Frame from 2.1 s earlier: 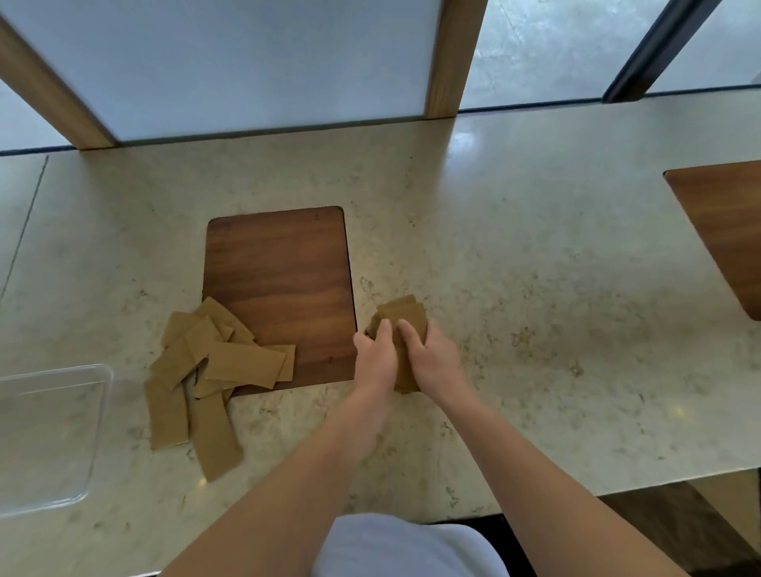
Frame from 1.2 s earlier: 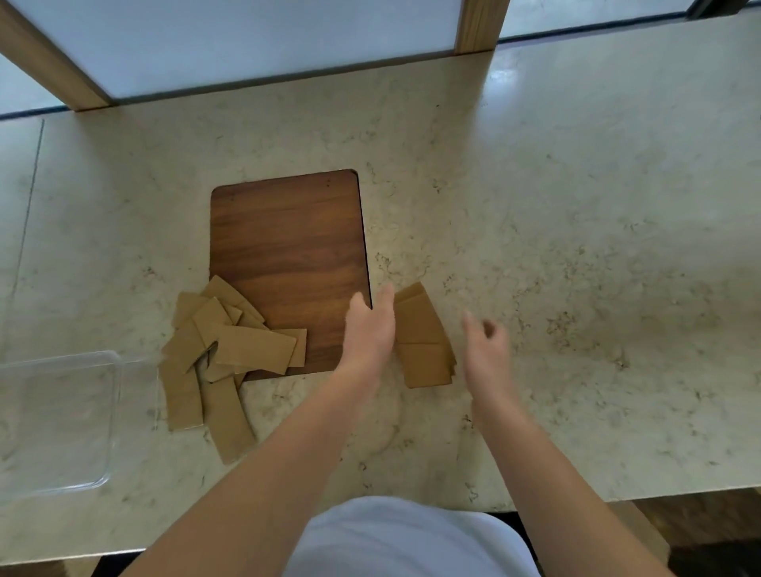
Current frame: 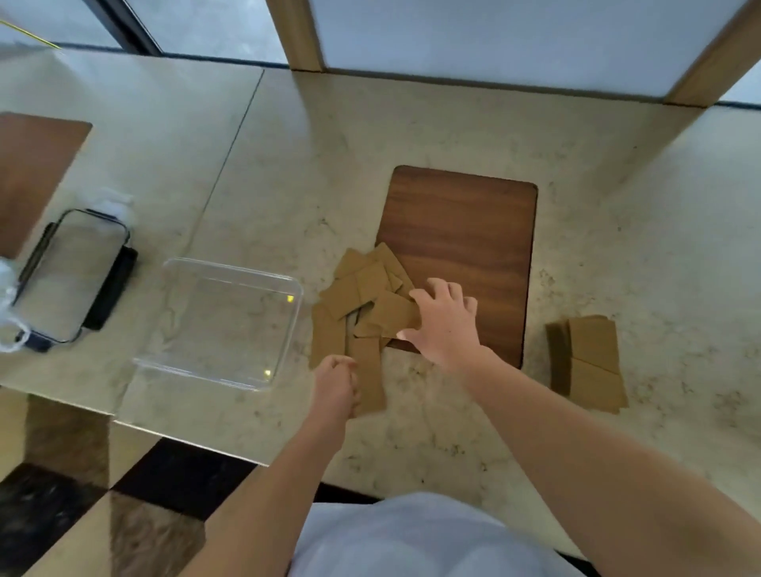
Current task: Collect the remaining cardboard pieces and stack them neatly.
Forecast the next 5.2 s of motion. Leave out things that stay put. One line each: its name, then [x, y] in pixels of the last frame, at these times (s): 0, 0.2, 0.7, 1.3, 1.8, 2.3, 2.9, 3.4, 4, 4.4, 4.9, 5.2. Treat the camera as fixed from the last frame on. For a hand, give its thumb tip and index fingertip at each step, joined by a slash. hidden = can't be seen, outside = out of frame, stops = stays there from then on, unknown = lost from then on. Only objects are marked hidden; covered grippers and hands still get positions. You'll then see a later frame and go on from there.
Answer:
brown cardboard sleeve: [398, 314] [395, 316] [368, 365] [408, 362] [349, 382] [360, 392] hidden hidden hidden hidden hidden hidden
brown cardboard sleeve: [418, 326] [418, 326] [418, 326] [418, 326] [413, 328] [390, 341] [347, 419] [322, 422] [343, 403] hidden hidden hidden
brown cardboard sleeve: [367, 375] [367, 375] [367, 375] [367, 375] [367, 375] [367, 375] [367, 375] [354, 375] [368, 385] [306, 416] [303, 438] [319, 440]
brown cardboard sleeve: [327, 334] [327, 334] [327, 334] [327, 334] [327, 334] [327, 334] [327, 334] [327, 334] [327, 334] [327, 334] [327, 325] [362, 356]
left hand: [343, 376]/[357, 369] [352, 375]/[358, 372] [373, 333]/[379, 343] [404, 374]/[411, 346] [359, 350]/[377, 345] [358, 339]/[391, 356] [342, 379]/[358, 367] [314, 413]/[329, 384] [320, 357]/[336, 355] [314, 369]/[329, 364] [309, 386]/[327, 391] [338, 391]/[352, 395]
right hand: [400, 330]/[414, 293] [402, 337]/[414, 308] [372, 354]/[368, 356] [426, 348]/[412, 323] [409, 332]/[424, 305] [396, 339]/[388, 331] [374, 368]/[381, 338] [352, 390]/[358, 338] [380, 356]/[383, 350] [332, 334]/[350, 336] [314, 338]/[347, 327] [360, 351]/[360, 365]

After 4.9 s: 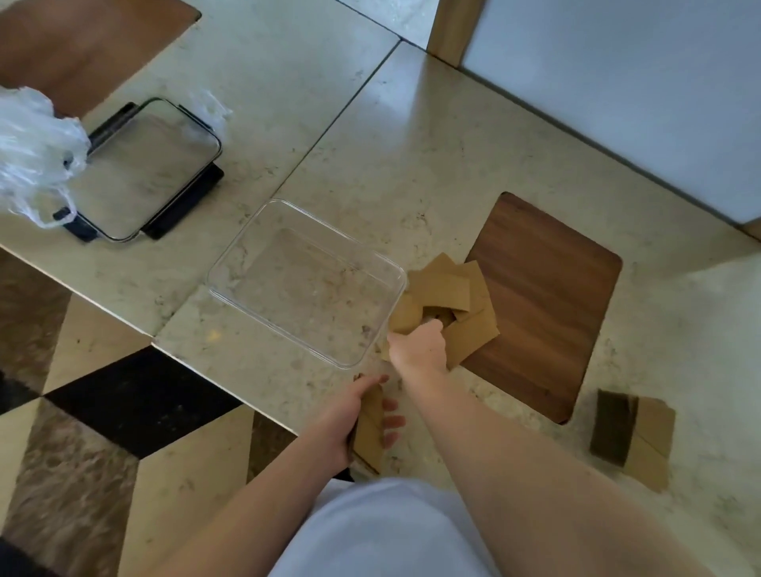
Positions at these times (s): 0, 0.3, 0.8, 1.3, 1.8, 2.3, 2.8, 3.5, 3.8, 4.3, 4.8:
brown cardboard sleeve: [369, 428] [385, 436] hidden hidden hidden hidden hidden hidden hidden hidden hidden
brown cardboard sleeve: [404, 321] [449, 368] [444, 373] [427, 372] [427, 372] [441, 387] hidden hidden hidden hidden hidden
brown cardboard sleeve: [472, 333] [472, 333] [472, 333] [467, 331] [497, 349] [472, 347] [469, 360] [435, 366] [428, 363] [431, 362] hidden
brown cardboard sleeve: [438, 290] [438, 290] [438, 290] [438, 290] [438, 290] [438, 290] [438, 290] [438, 291] [437, 289] [494, 323] [446, 357]
left hand: [386, 379]/[394, 387] [414, 394]/[418, 400] [448, 331]/[459, 327] [414, 320]/[444, 332] [433, 323]/[441, 335] [431, 315]/[463, 341] [461, 354]/[460, 353] [443, 316]/[449, 324] [432, 319]/[439, 323] [429, 313]/[450, 331] [481, 344]/[489, 342]
right hand: [390, 331]/[421, 330] [447, 362]/[442, 375] [455, 348]/[446, 378] [461, 333]/[492, 334] [506, 349]/[501, 355] [492, 362]/[484, 344] [493, 377]/[475, 353] [462, 292]/[475, 279] [443, 299]/[474, 278] [514, 284]/[504, 303] [455, 304]/[462, 295]

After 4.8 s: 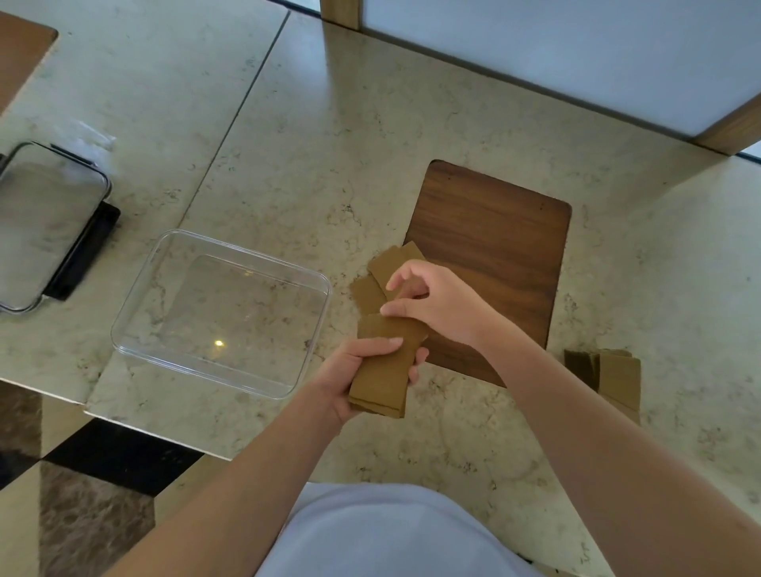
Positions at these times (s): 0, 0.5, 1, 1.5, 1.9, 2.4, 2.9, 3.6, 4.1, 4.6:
brown cardboard sleeve: [388, 360] [383, 359] [397, 359] [419, 348] [376, 335] [374, 372] hidden hidden hidden hidden
brown cardboard sleeve: [391, 265] [391, 265] [391, 265] [391, 265] [391, 265] [400, 273] [401, 344] [386, 354] hidden hidden
brown cardboard sleeve: hidden hidden [425, 271] [425, 271] [425, 271] [425, 271] [425, 271] [414, 268] [398, 348] [383, 357]
brown cardboard sleeve: [366, 294] [366, 294] [366, 294] [366, 294] [366, 294] [366, 294] [366, 294] [366, 294] [366, 294] [388, 283]
left hand: [411, 345]/[425, 337] [365, 300]/[421, 322] [416, 348]/[422, 325] [419, 356]/[410, 323] [393, 333]/[380, 294] [378, 322]/[388, 324] [400, 329]/[412, 332] [364, 306]/[384, 317] [358, 301]/[386, 312] [377, 313]/[386, 322]
right hand: [381, 305]/[388, 293] [385, 315]/[381, 297] [401, 327]/[405, 320] [424, 314]/[434, 323] [403, 351]/[403, 392] [394, 295]/[414, 297] [400, 338]/[413, 373] [400, 287]/[433, 272] [371, 352]/[403, 360] [401, 304]/[397, 258]

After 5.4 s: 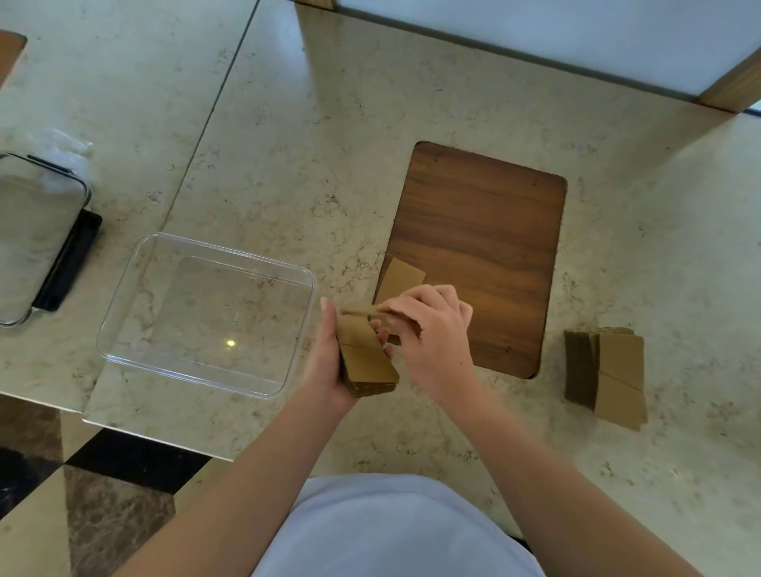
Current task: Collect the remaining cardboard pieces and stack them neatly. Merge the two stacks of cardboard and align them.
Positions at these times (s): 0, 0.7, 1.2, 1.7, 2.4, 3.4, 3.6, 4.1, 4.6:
stack of brown cardboard sleeves: [612, 376] [612, 376] [612, 376] [612, 376] [612, 376] [628, 366] [637, 375] [623, 374] [574, 378]
brown cardboard sleeve: [375, 314] [369, 364] [366, 362] [416, 410] hidden hidden hidden hidden hidden
brown cardboard sleeve: [400, 283] [400, 283] [396, 305] [458, 412] [677, 459] hidden hidden hidden hidden
left hand: [334, 298]/[375, 314] [385, 333]/[385, 306] [368, 328]/[378, 321] [410, 345]/[413, 327] [625, 370]/[599, 365] [655, 350]/[616, 346] [684, 333]/[570, 281] [616, 366]/[604, 345] [561, 411]/[562, 342]
right hand: [398, 313]/[384, 311] [419, 311]/[397, 301] [391, 298]/[399, 293] [478, 355]/[480, 328] [593, 394]/[587, 383] [659, 367]/[672, 360] [705, 415]/[659, 418] [653, 391]/[602, 394] [561, 421]/[605, 378]

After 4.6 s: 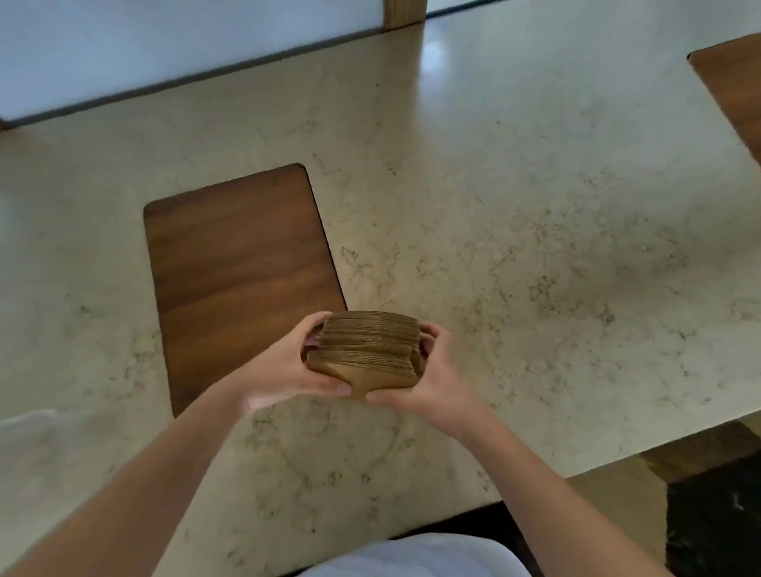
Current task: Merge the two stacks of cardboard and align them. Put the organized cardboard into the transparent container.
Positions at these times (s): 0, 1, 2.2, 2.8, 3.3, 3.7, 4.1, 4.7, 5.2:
stack of brown cardboard sleeves: [364, 351] [292, 408] [301, 405] [293, 411] [291, 412] [284, 404] [288, 394] [200, 421] outside
left hand: [350, 397]/[347, 320] [302, 443]/[236, 374] [284, 453]/[250, 378] [286, 447]/[250, 381] [292, 435]/[262, 359] [293, 448]/[247, 366] [295, 430]/[246, 365] [199, 434]/[144, 379] outside
right hand: [368, 402]/[410, 327] [303, 441]/[313, 348] [328, 431]/[307, 349] [312, 446]/[295, 352] [304, 427]/[281, 363] [302, 443]/[284, 348] [310, 425]/[288, 348] [188, 476]/[235, 395] outside

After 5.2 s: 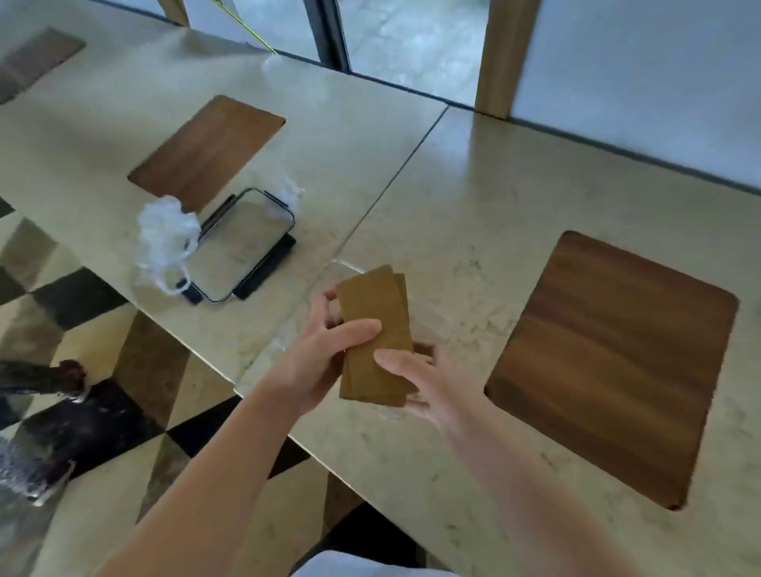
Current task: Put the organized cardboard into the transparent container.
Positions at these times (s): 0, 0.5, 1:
stack of brown cardboard sleeves: [376, 335] [347, 316] [335, 304]
left hand: [381, 329]/[360, 292] [351, 296]/[362, 314] [350, 278]/[350, 302]
right hand: [375, 356]/[396, 340] [330, 322]/[347, 317] [309, 301]/[338, 309]

